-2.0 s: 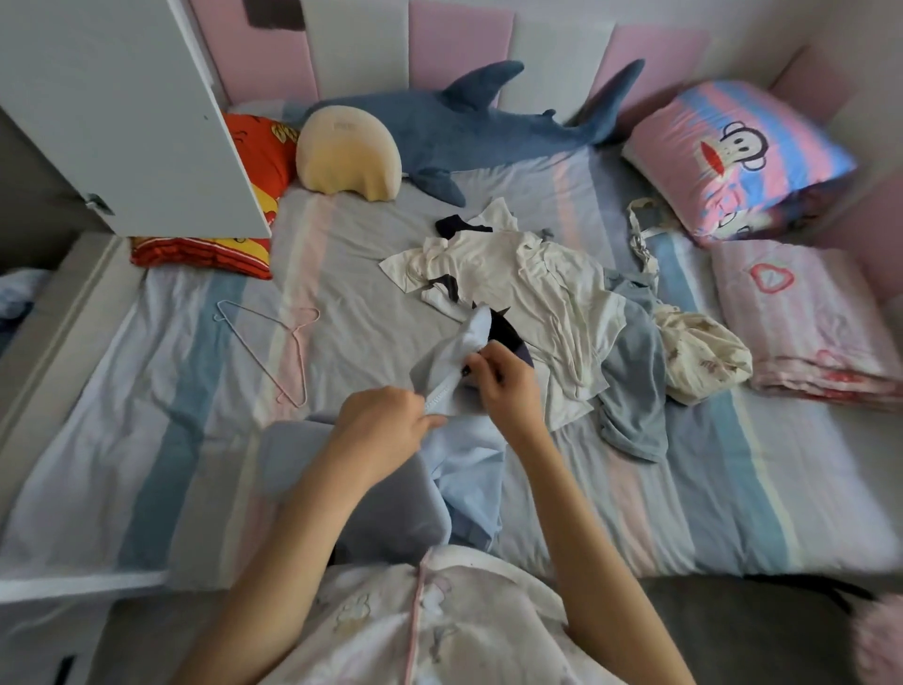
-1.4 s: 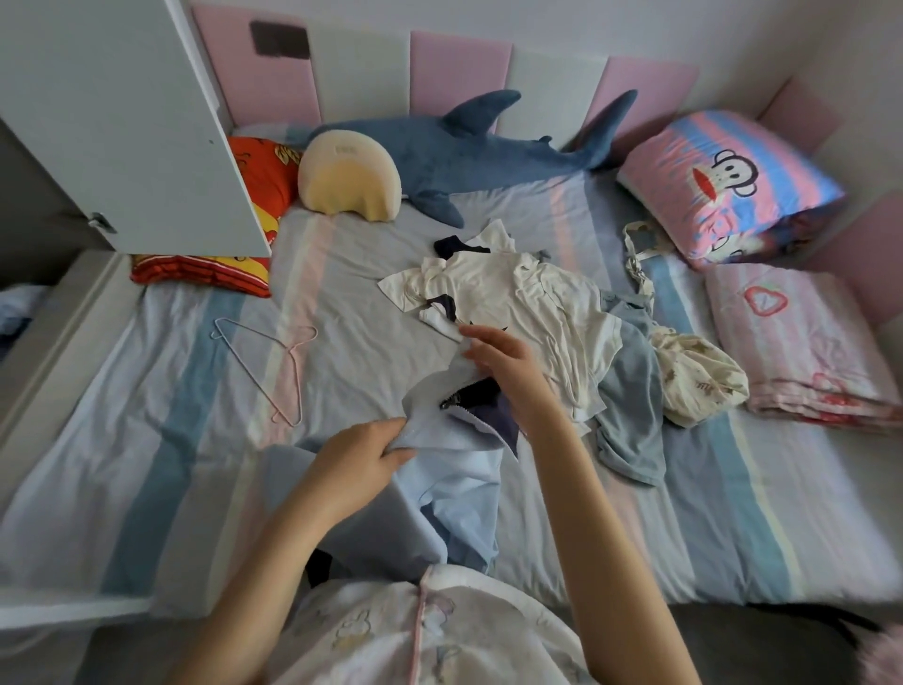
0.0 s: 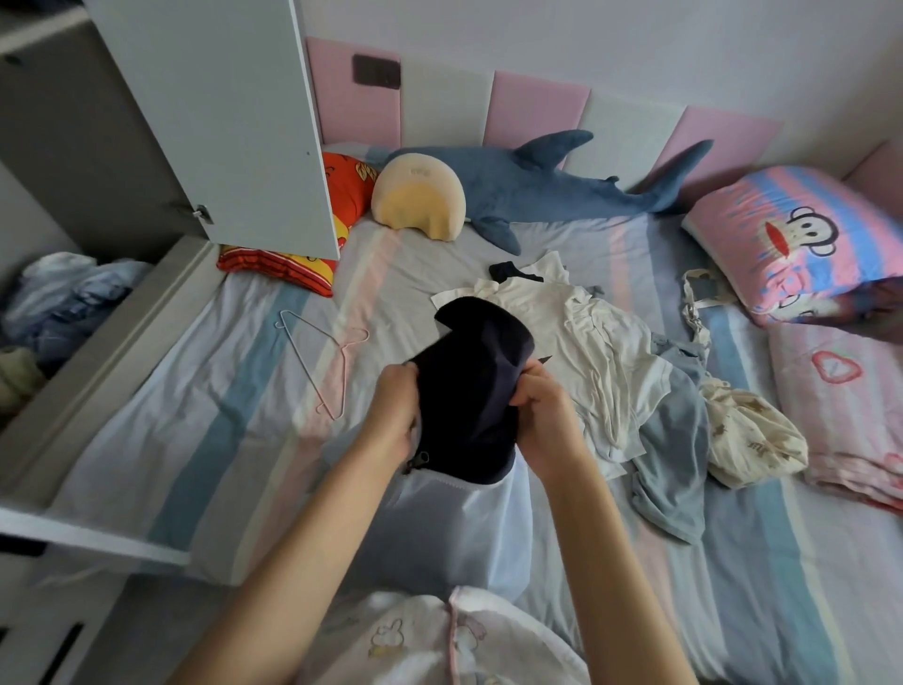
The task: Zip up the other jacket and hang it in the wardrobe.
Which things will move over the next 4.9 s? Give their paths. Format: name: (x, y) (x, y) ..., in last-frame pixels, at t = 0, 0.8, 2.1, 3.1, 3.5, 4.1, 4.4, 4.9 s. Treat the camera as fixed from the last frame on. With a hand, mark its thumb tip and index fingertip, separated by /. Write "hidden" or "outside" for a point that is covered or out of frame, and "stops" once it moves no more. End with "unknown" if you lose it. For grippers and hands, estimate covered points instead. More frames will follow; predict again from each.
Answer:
light blue zip jacket with navy collar: (451, 494) (427, 520) (426, 535) (392, 460) (361, 450) (346, 463) (347, 469) (348, 452)
pink wire hanger: (325, 356) (325, 356) (325, 356) (325, 356) (325, 356) (325, 356) (316, 363) (360, 361)
left hand: (418, 373)/(441, 372) (368, 360)/(392, 356) (444, 382)/(440, 377) (333, 388)/(347, 369) (280, 412)/(296, 395) (280, 462)/(282, 439) (276, 466)/(279, 446) (285, 428)/(293, 417)
right hand: (511, 402)/(501, 382) (485, 356)/(472, 365) (499, 374)/(476, 402) (448, 397)/(414, 364) (339, 358)/(334, 354) (319, 386)/(323, 389) (319, 390)/(325, 402) (356, 350)/(353, 355)

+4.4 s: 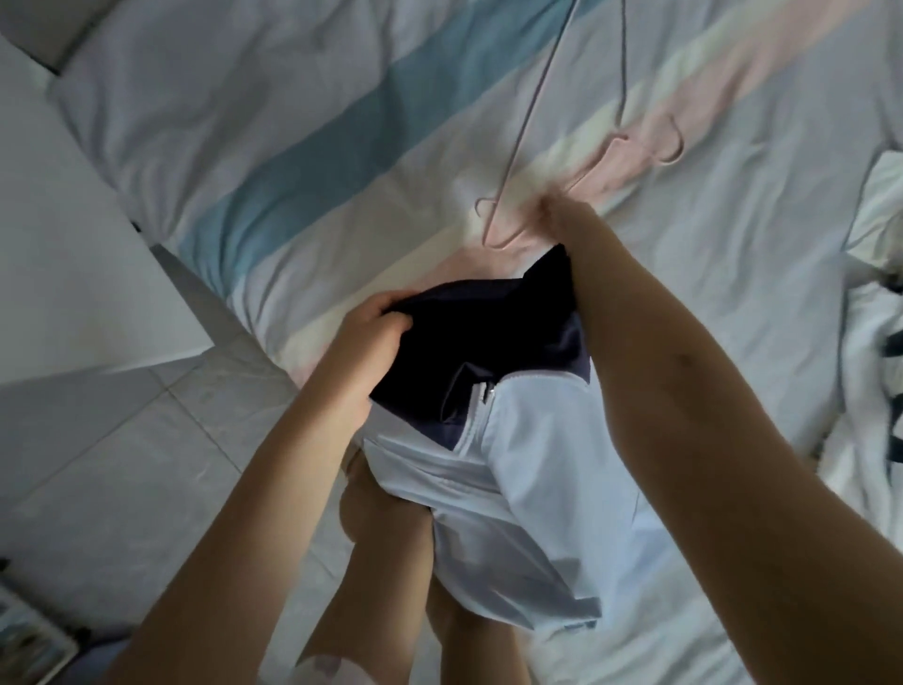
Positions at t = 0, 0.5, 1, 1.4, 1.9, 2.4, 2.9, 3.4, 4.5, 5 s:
light blue zip jacket with navy collar: (508, 452) (561, 552) hidden hidden hidden hidden hidden hidden hidden hidden
pink wire hanger: (578, 120) (687, 222) hidden hidden hidden hidden hidden hidden hidden hidden
left hand: (402, 324)/(429, 294) (471, 352)/(510, 344) unknown
right hand: (548, 189)/(538, 212) (736, 221)/(718, 229) unknown

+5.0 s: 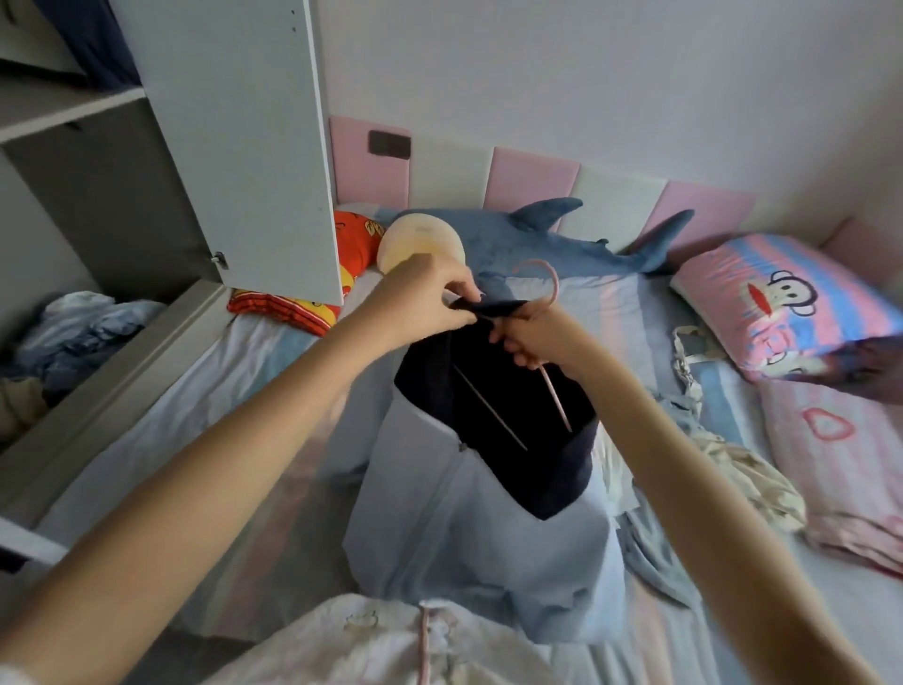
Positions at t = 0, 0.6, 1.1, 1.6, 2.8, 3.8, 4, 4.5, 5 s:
light blue zip jacket with navy collar: (473, 494) (527, 418) (516, 434) (490, 453) (453, 421) (410, 426) (413, 431) (420, 450) (407, 431)
pink wire hanger: (515, 367) (544, 266) (568, 277) (548, 299) (493, 268) (408, 300) (407, 305) (385, 320) (377, 284)
left hand: (471, 320)/(472, 299) (470, 302)/(448, 296) (482, 209)/(474, 232) (462, 209)/(463, 234) (445, 217)/(433, 235) (397, 267)/(400, 292) (392, 290)/(366, 311) (393, 280)/(389, 303) (381, 229)/(363, 274)
right hand: (502, 321)/(497, 339) (517, 213)/(513, 233) (537, 227)/(527, 244) (530, 267)/(517, 285) (579, 265)/(571, 256) (541, 330)/(532, 325) (545, 344)/(542, 338) (534, 351)/(545, 350) (586, 317)/(591, 325)

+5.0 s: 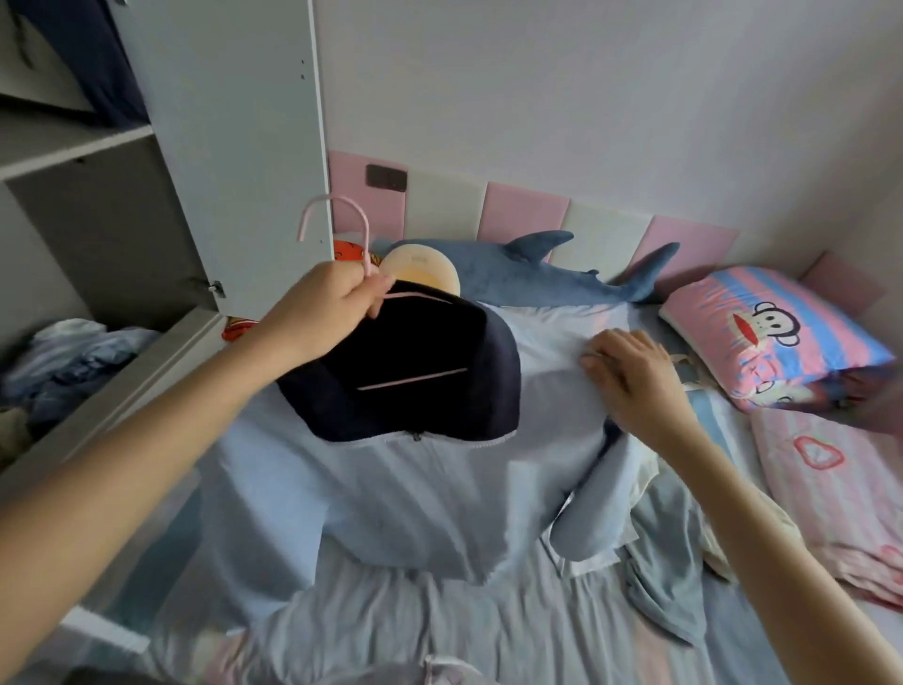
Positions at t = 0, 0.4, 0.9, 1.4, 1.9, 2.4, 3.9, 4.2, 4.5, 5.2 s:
light blue zip jacket with navy collar: (416, 473) (419, 464) (418, 460) (479, 449) (481, 442) (461, 445) (188, 114) (165, 73) (114, 54) outside
pink wire hanger: (388, 328) (458, 338) (448, 302) (533, 320) (590, 315) (488, 278) outside outside outside outside
left hand: (393, 275)/(375, 318) (485, 282)/(451, 320) (380, 214)/(369, 199) (358, 304)/(359, 303) (348, 253)/(366, 240) (269, 233)/(297, 234) outside outside outside outside
right hand: (589, 358)/(593, 365) (471, 326)/(468, 300) (459, 260)/(452, 248) (532, 305)/(516, 304) (572, 260)/(586, 297) (465, 247)/(479, 259) outside outside outside outside

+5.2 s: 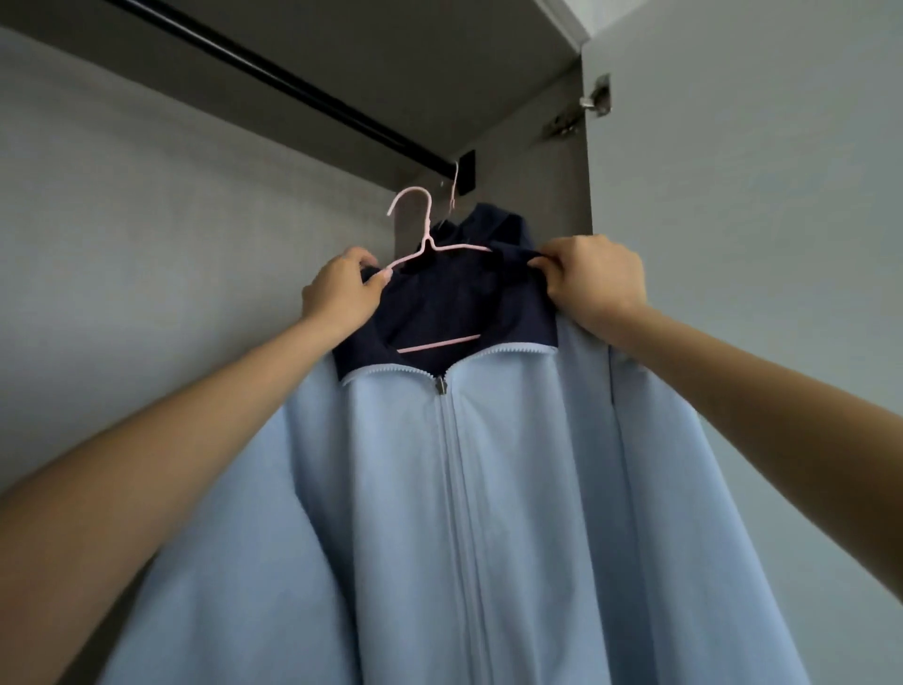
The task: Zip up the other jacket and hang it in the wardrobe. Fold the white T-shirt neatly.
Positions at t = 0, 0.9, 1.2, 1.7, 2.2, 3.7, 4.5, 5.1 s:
light blue zip jacket with navy collar: (451, 494) (404, 377) (405, 389) (441, 412) hidden hidden hidden hidden
pink wire hanger: (432, 282) (388, 176) (387, 204) (397, 214) hidden hidden hidden hidden
left hand: (385, 267)/(371, 261) (347, 285)/(348, 267) (330, 312)/(333, 296) (426, 445)/(412, 409) (456, 681)/(452, 639) unknown
right hand: (539, 249)/(540, 259) (446, 154)/(458, 149) (447, 188)/(453, 183) (497, 446)/(477, 403) (588, 649)/(577, 604) unknown

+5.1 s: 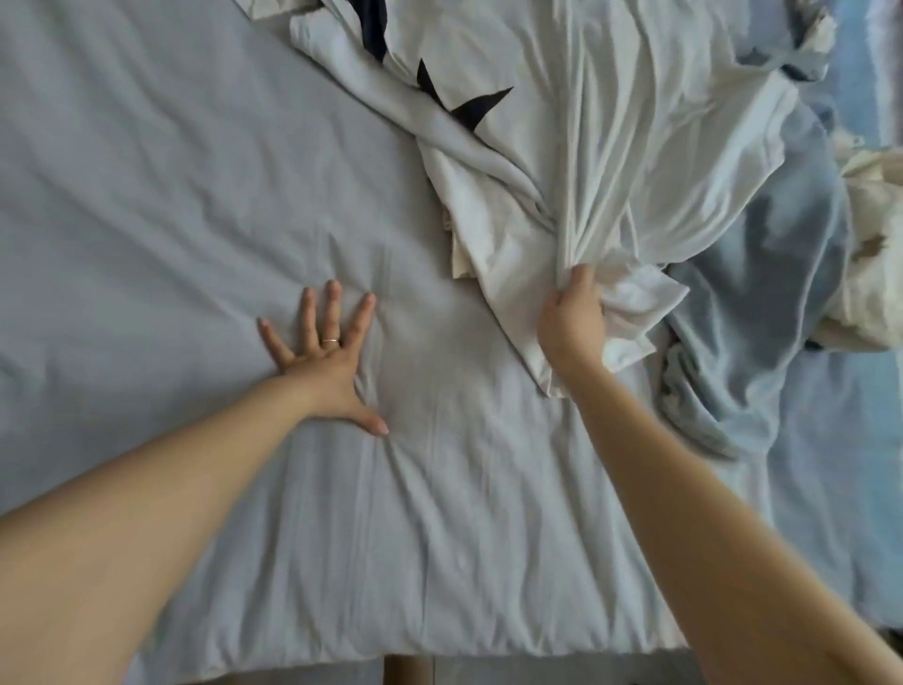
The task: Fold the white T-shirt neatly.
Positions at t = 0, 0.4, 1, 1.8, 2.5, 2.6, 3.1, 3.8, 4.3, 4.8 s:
white T-shirt with black print: (550, 113) (442, 216) (324, 333) (463, 79) outside outside outside outside outside hidden
left hand: (393, 434)/(362, 291) (362, 381)/(360, 373) (121, 666)/(147, 589) unknown
right hand: (562, 299)/(563, 284) (337, 574)/(320, 582) (313, 466)/(312, 433) unknown

